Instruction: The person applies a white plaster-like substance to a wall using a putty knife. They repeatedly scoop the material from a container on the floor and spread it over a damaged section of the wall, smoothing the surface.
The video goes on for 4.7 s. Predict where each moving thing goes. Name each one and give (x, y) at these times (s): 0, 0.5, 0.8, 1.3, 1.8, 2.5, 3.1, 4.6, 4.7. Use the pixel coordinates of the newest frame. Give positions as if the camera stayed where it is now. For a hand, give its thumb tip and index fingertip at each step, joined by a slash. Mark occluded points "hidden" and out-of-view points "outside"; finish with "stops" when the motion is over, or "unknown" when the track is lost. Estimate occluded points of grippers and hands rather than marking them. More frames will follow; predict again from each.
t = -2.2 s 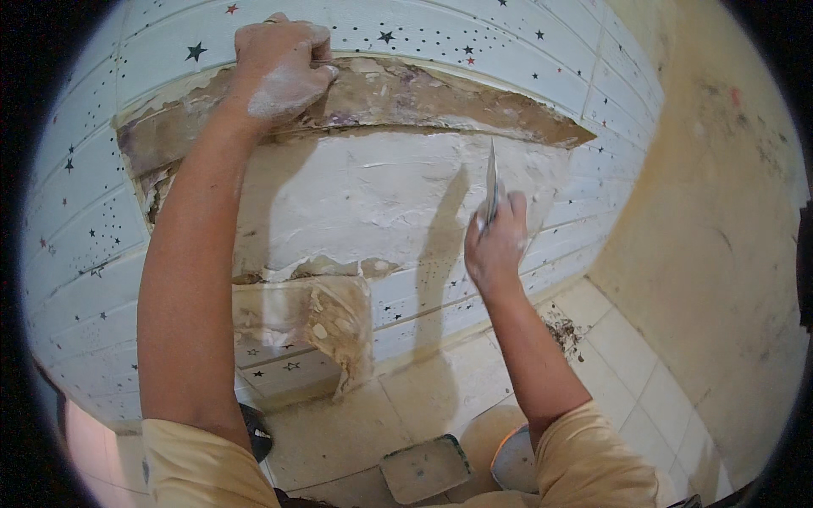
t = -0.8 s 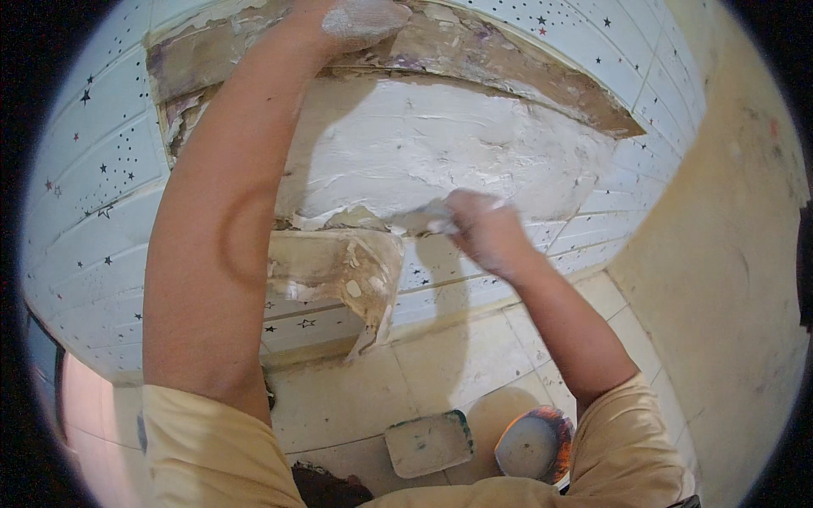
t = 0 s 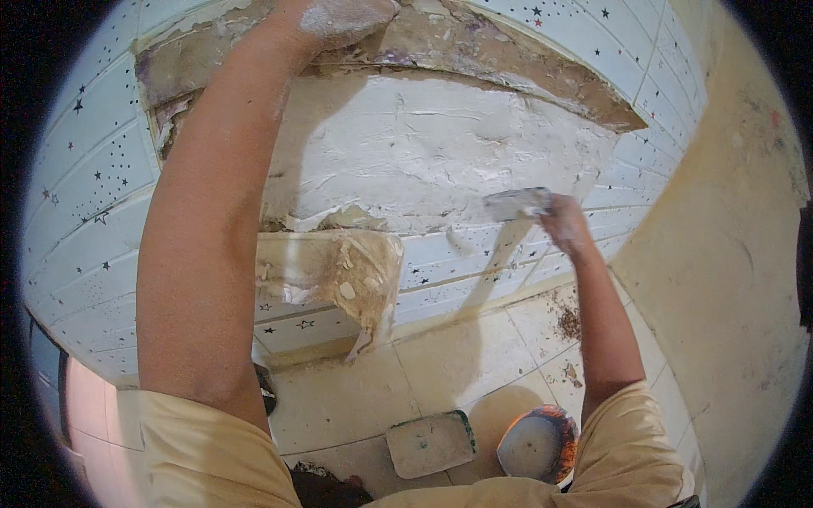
flat plaster-covered putty knife: (518, 203) (458, 167) (424, 195) (543, 169) (498, 134) (461, 109) (325, 123) (474, 112) (454, 113)
left hand: (388, 5)/outside (385, 8)/outside (363, 5)/outside (370, 14)/(353, 6) (387, 11)/(370, 5) (389, 8)/(362, 2) (389, 4)/(366, 1) (386, 1)/outside (384, 2)/outside
right hand: (534, 216)/(536, 205) (486, 182)/(486, 164) (449, 215)/(450, 188) (555, 197)/(548, 177) (512, 151)/(511, 139) (482, 127)/(475, 115) (339, 134)/(335, 134) (461, 147)/(472, 131) (432, 153)/(439, 135)

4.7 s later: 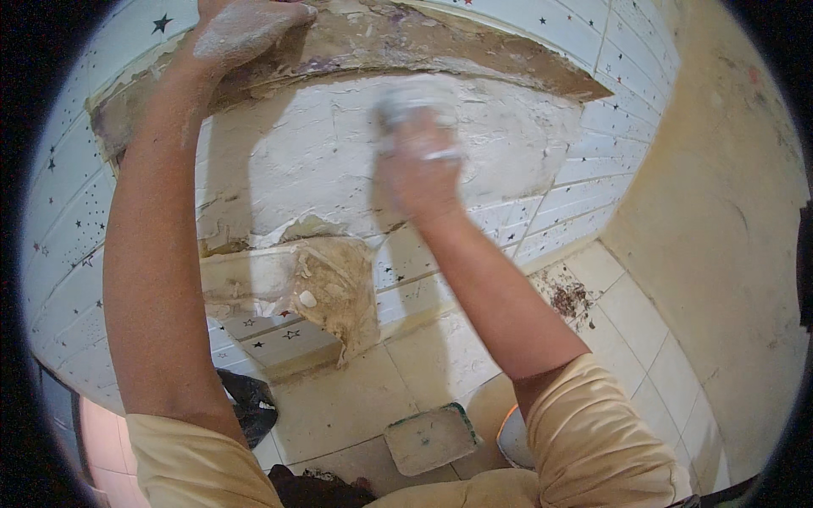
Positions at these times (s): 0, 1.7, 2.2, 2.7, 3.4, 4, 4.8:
flat plaster-covered putty knife: (414, 104) (531, 326) (550, 384) (446, 427) (461, 405) (505, 372) (508, 379)
green rectangular plastic tray: (431, 438) (431, 438) (431, 438) (431, 438) (442, 421) (482, 381) (486, 381)
right hand: (398, 147)/(402, 128) (541, 323)/(533, 322) (560, 395)/(552, 389) (464, 433)/(461, 427) (473, 417)/(475, 415) (509, 377)/(513, 376) (535, 428)/(537, 423)

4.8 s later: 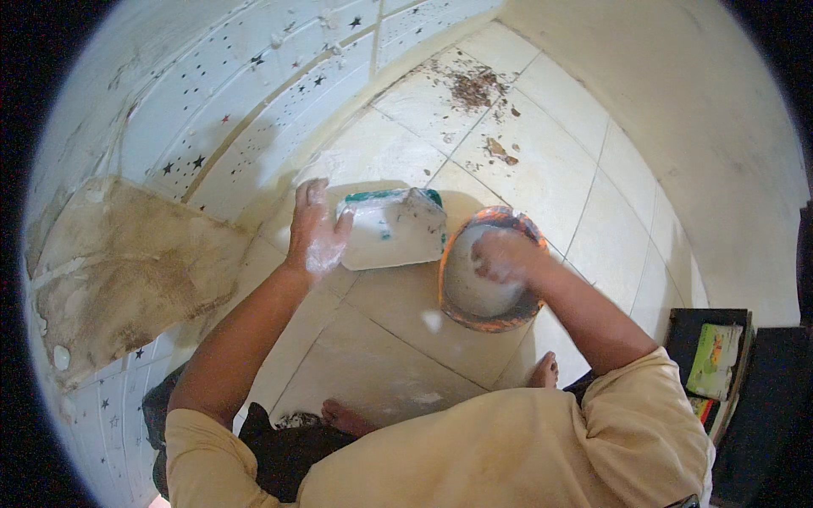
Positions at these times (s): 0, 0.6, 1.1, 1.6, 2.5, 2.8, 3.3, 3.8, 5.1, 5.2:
left hand: (344, 209)/(327, 180) (488, 245)/(483, 239) (464, 247)/(462, 252) (458, 242)/(463, 252) (475, 244)/(479, 251) (478, 266)/(473, 264) (469, 266)/(466, 259) (471, 266)/(469, 264) (450, 234)/(442, 219) (445, 228)/(439, 216)
right hand: (483, 268)/(483, 257) (461, 278)/(460, 268) (459, 265)/(462, 264) (467, 256)/(470, 256) (467, 268)/(459, 262) (476, 274)/(474, 270) (484, 262)/(484, 266) (479, 266)/(479, 262) (493, 267)/(495, 260) (491, 276)/(493, 269)

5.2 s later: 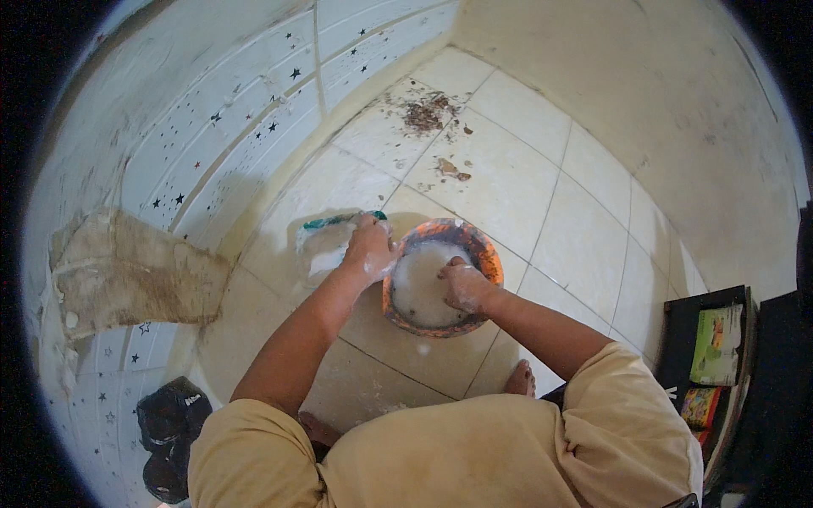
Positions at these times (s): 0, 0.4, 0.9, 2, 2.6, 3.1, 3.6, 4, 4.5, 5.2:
flat plaster-covered putty knife: (373, 230) (373, 230) (373, 230) (373, 230) hidden hidden (371, 229) (364, 236) (362, 240) (341, 232)
green rectangular plastic tray: (337, 249) (337, 249) (343, 249) (364, 250) stops
orange bucket: (442, 277) (441, 278) (441, 277) (473, 205) (463, 204) (460, 198) (451, 197) (439, 196) (437, 191) (447, 192)
left hand: (391, 244)/(386, 235) (348, 240)/(339, 227) (306, 248)/(304, 248) (331, 267)/(332, 255) (376, 218)/(379, 206) (373, 219)/(375, 212) (367, 230)/(368, 223) (368, 235)/(367, 225) (366, 231)/(367, 219) (339, 227)/(347, 215)
right hand: (444, 285)/(447, 279) (451, 280)/(459, 274) (480, 289)/(483, 288) (527, 216)/(527, 215) (522, 217)/(522, 216) (518, 211)/(519, 210) (511, 208)/(511, 206) (500, 205)/(500, 205) (500, 204)/(497, 200) (504, 207)/(502, 206)

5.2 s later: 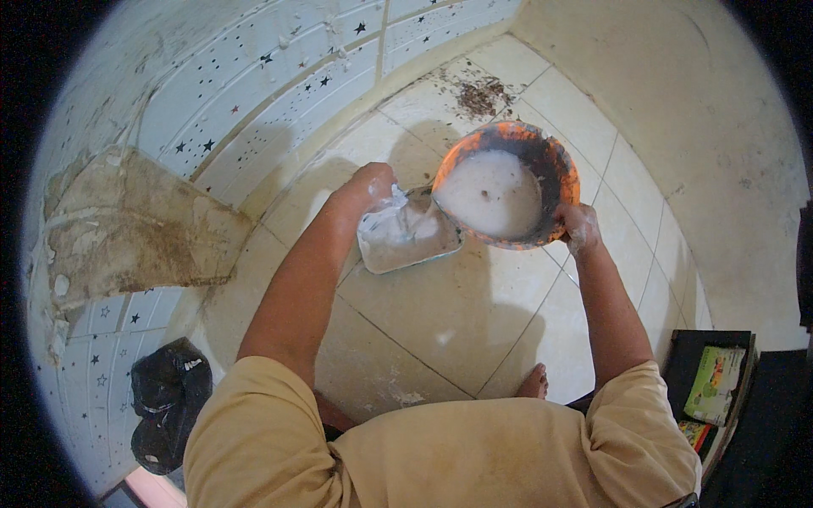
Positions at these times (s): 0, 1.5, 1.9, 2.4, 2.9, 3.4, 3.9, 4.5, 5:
flat plaster-covered putty knife: (391, 207) (430, 210) (427, 214) (437, 232) (427, 222) (444, 217) (435, 222) (427, 207) (223, 337)
orange bucket: (507, 184) (528, 240) stops
black plastic bag of powder: (170, 401) (170, 401) (170, 401) (170, 401) (170, 401) (170, 405) (187, 434) (248, 343) (248, 351)
left hand: (380, 199)/(390, 188) (419, 200)/(430, 146) (364, 192)/(372, 164) (145, 385)/(134, 352) (136, 441)/(145, 459) (126, 438)/(137, 443) unknown
right hand: (556, 210)/(553, 208) (434, 222)/(439, 212) (453, 225)/(455, 213) (458, 224)/(457, 210) (438, 198)/(430, 200) (455, 201)/(449, 197) (445, 201)/(442, 199) (440, 183)/(432, 178) (241, 315)/(224, 303)

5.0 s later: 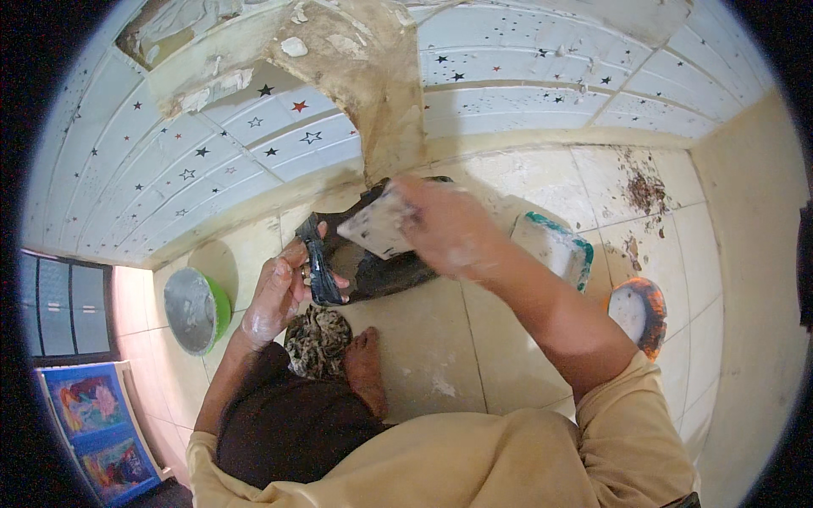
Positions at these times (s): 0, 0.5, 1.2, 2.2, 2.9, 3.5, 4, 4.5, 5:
flat plaster-covered putty knife: (379, 224) (388, 266) hidden (393, 259) (391, 248) (552, 240) (559, 255) (576, 253) (386, 256)
black plastic bag of powder: (371, 251) (386, 257) (399, 256) (394, 255) (388, 256) (391, 251) (400, 252) stops
left hand: (278, 263)/(324, 232) (293, 273)/(338, 242) (373, 284)/(389, 242) (354, 305)/(340, 228) (326, 266)/(331, 220) (312, 245)/(328, 213) (308, 253)/(327, 216) (304, 265)/(332, 217) (354, 297)/(358, 223)
right hand: (410, 218)/(399, 199) (426, 263)/(425, 257) (394, 239)/(391, 237) (406, 252)/(405, 245) (409, 241)/(401, 230) (577, 233)/(559, 229) (583, 262)/(582, 254) (593, 265)/(592, 257) (416, 262)/(413, 252)

